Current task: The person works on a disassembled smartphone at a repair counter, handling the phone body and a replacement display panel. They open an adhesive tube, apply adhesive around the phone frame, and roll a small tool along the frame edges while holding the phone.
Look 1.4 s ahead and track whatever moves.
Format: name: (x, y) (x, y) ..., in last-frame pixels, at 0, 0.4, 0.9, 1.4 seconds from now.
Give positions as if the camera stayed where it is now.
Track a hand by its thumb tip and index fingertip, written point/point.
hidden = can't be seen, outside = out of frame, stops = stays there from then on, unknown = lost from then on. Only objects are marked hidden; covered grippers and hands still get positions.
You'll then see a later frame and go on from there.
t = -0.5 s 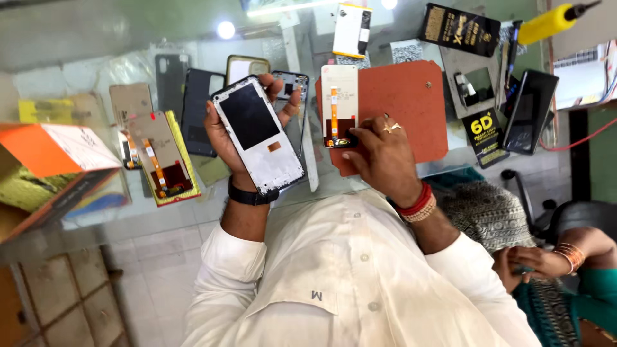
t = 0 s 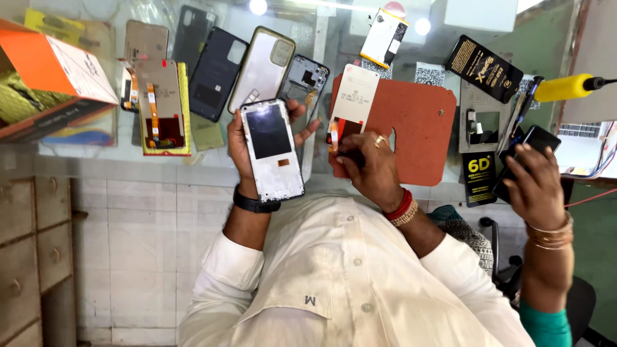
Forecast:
white phone frame with black patch: (272, 150) (324, 165) (350, 174) (321, 172)
display panel with orange flex cable: (352, 108) (389, 116) (386, 117) (355, 115)
left hand: (235, 111)/(279, 101) (285, 134)/(329, 118) (321, 132)/(365, 130) (301, 124)/(346, 129)
right hand: (339, 156)/(345, 141) (386, 170)/(383, 158) (403, 134)/(404, 126) (372, 130)/(371, 126)

